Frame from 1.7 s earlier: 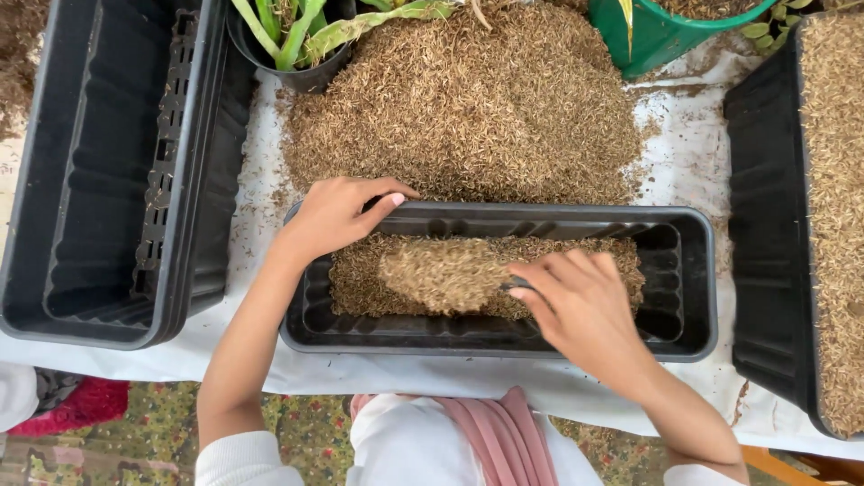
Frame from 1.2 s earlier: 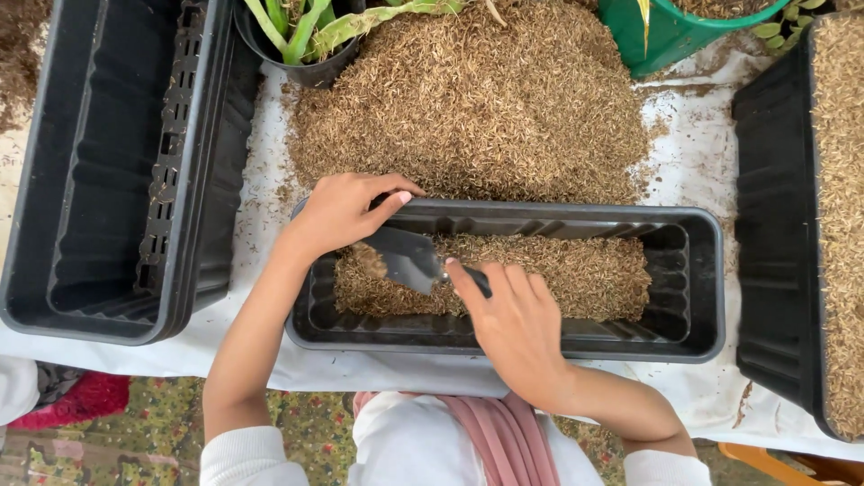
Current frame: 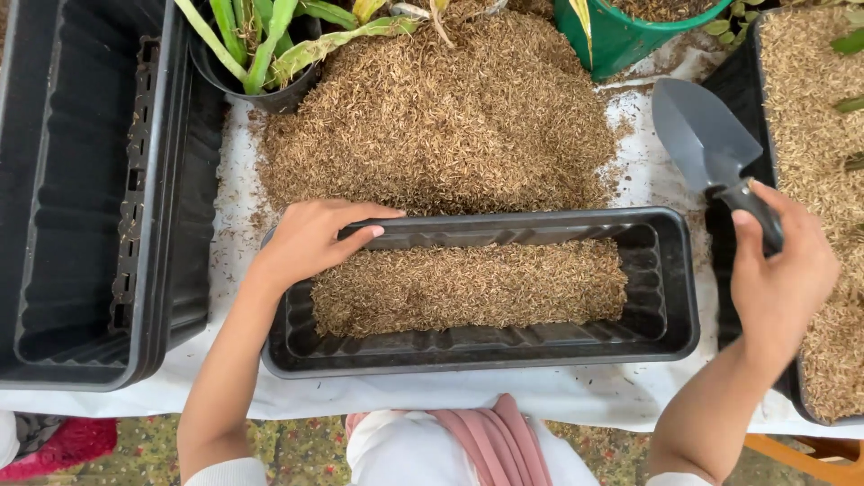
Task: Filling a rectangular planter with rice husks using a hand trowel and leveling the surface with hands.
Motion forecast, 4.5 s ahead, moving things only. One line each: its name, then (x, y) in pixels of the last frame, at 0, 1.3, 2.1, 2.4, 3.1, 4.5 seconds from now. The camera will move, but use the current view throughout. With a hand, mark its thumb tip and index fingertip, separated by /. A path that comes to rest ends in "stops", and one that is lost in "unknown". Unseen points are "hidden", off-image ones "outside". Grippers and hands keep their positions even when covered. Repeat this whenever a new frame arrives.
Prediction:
dark gray hand trowel: (718, 162) (614, 138) (614, 160) (594, 244) (549, 289) (658, 127)
right hand: (742, 218)/(760, 188) (620, 144)/(621, 125) (650, 187)/(651, 155) (628, 266)/(624, 234) (604, 306)/(591, 277) (690, 175)/(700, 152)

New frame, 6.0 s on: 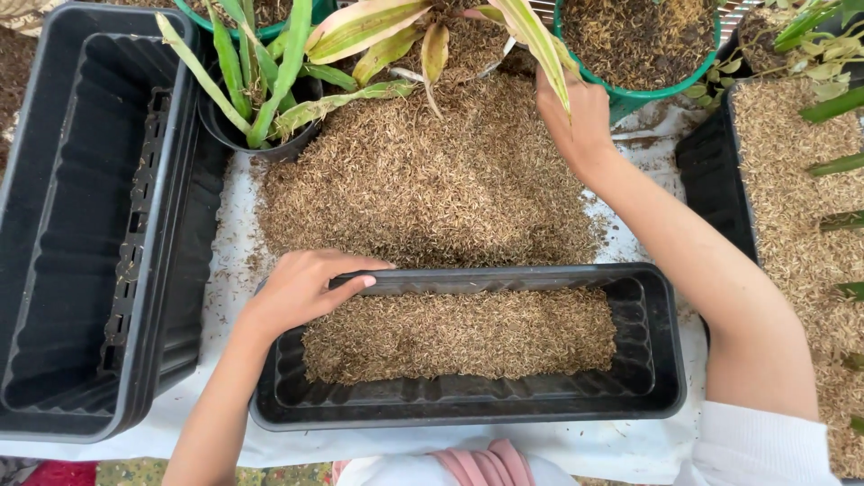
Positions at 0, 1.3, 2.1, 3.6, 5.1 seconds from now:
dark gray hand trowel: hidden (653, 172) (599, 202) (579, 252) (487, 345)
right hand: (545, 73)/(553, 51) (687, 199)/(691, 172) (615, 213)/(604, 196) (609, 276)/(607, 240) (531, 358)/(521, 345)

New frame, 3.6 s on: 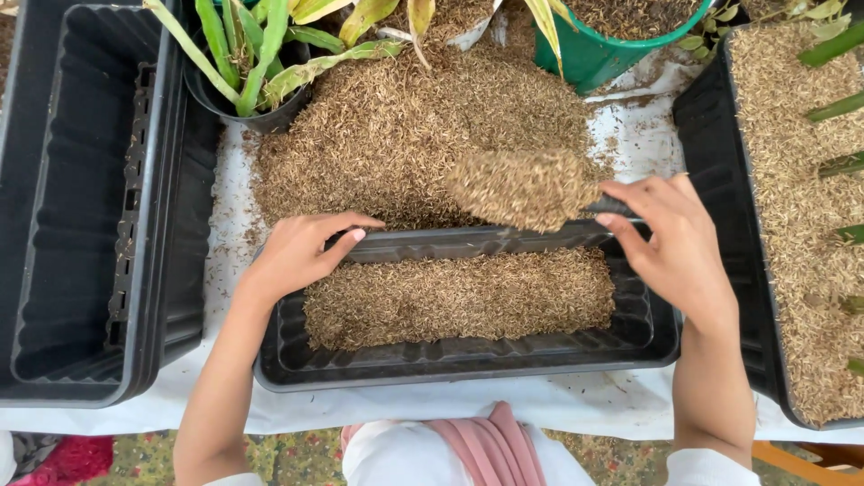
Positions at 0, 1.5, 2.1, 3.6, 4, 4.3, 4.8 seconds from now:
dark gray hand trowel: (574, 200) (485, 300) (678, 170) (597, 162) (605, 158) (592, 201) (528, 283)
right hand: (605, 222)/(602, 185) (529, 310)/(519, 298) (707, 224)/(726, 192) (611, 171)/(615, 150) (632, 174)/(631, 146) (623, 222)/(624, 195) (581, 296)/(553, 272)

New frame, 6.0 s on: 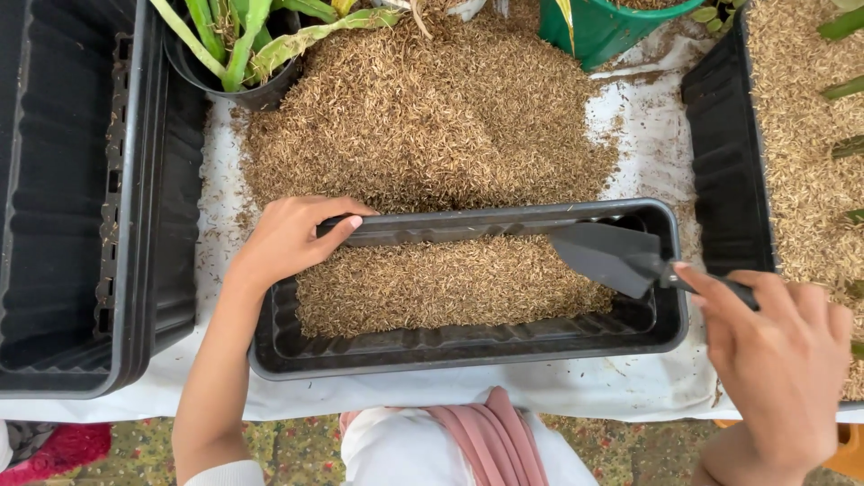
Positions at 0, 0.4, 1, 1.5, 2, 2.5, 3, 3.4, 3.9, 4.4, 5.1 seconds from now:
dark gray hand trowel: (641, 266) (645, 283) (654, 126) (628, 120) (567, 111) (575, 113) (590, 113) (608, 111) (595, 155) (455, 267) (369, 280)
right hand: (715, 296)/(698, 266) (724, 312)/(694, 277) (688, 169)/(702, 143) (668, 153)/(668, 129) (580, 123)/(575, 106) (589, 124)/(582, 107) (620, 125)/(614, 107) (642, 132)/(638, 109) (641, 181)/(633, 147) (510, 275)/(492, 249) (419, 282)/(401, 270)

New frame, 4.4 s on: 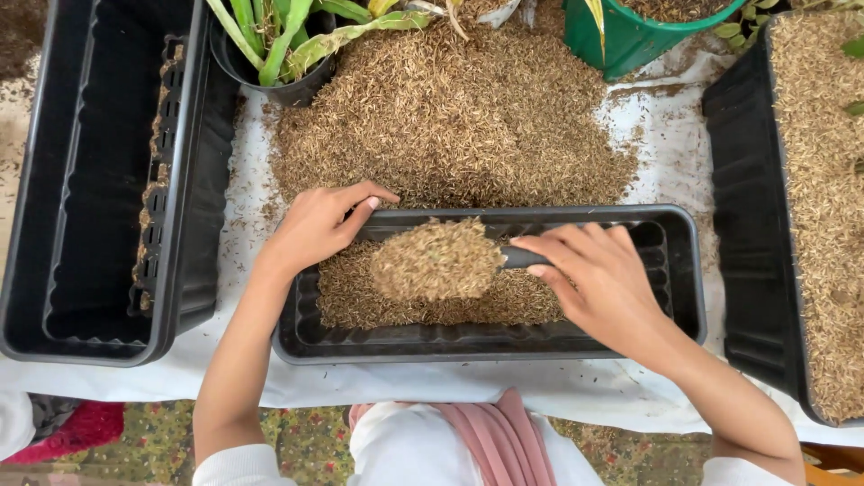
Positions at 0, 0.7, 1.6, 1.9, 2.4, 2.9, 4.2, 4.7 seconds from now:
dark gray hand trowel: (479, 259) (393, 269) (605, 275) (623, 279) (672, 273) (663, 291) (676, 149) (611, 181)
right hand: (534, 269)/(516, 243) (442, 273)/(425, 260) (684, 293)/(659, 261) (699, 285)/(681, 258) (755, 299)/(722, 266) (746, 318)/(714, 281) (696, 204)/(717, 177) (625, 191)/(621, 174)

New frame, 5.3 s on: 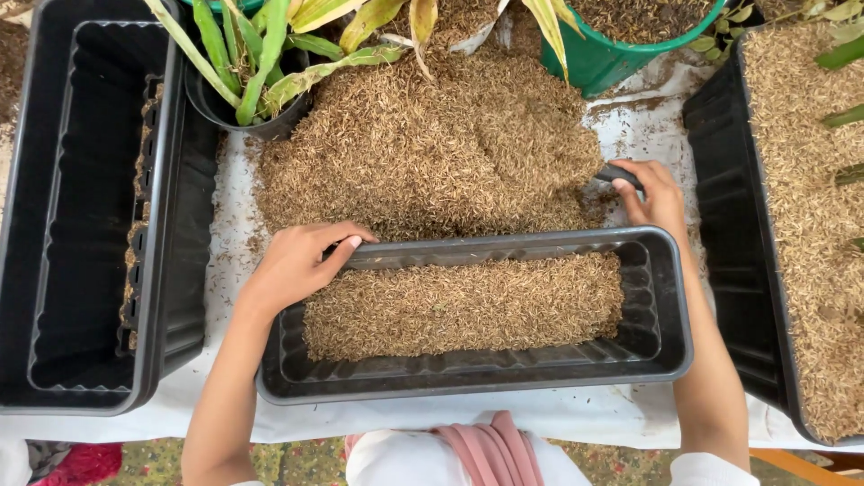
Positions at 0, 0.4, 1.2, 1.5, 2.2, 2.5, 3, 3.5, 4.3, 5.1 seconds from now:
dark gray hand trowel: (597, 170) (611, 159) (452, 286) (401, 289) (426, 311) (513, 304) (380, 312) (548, 308) (686, 294) (693, 238)
left hand: (350, 243)/(372, 244) (350, 242)/(369, 237) (349, 242)/(366, 241) (349, 240)/(366, 243) (348, 241)/(369, 245) (346, 243)/(365, 242) (346, 243)/(366, 241) (347, 241)/(364, 242) (346, 242)/(368, 227) (585, 334)/(612, 287)
right hand: (614, 181)/(612, 164) (655, 183)/(653, 156) (519, 293)/(497, 264) (462, 292)/(451, 270) (493, 305)/(460, 301) (589, 321)/(544, 288) (451, 307)/(406, 298) (633, 328)/(593, 294) (768, 345)/(745, 305) (719, 307)/(707, 283)

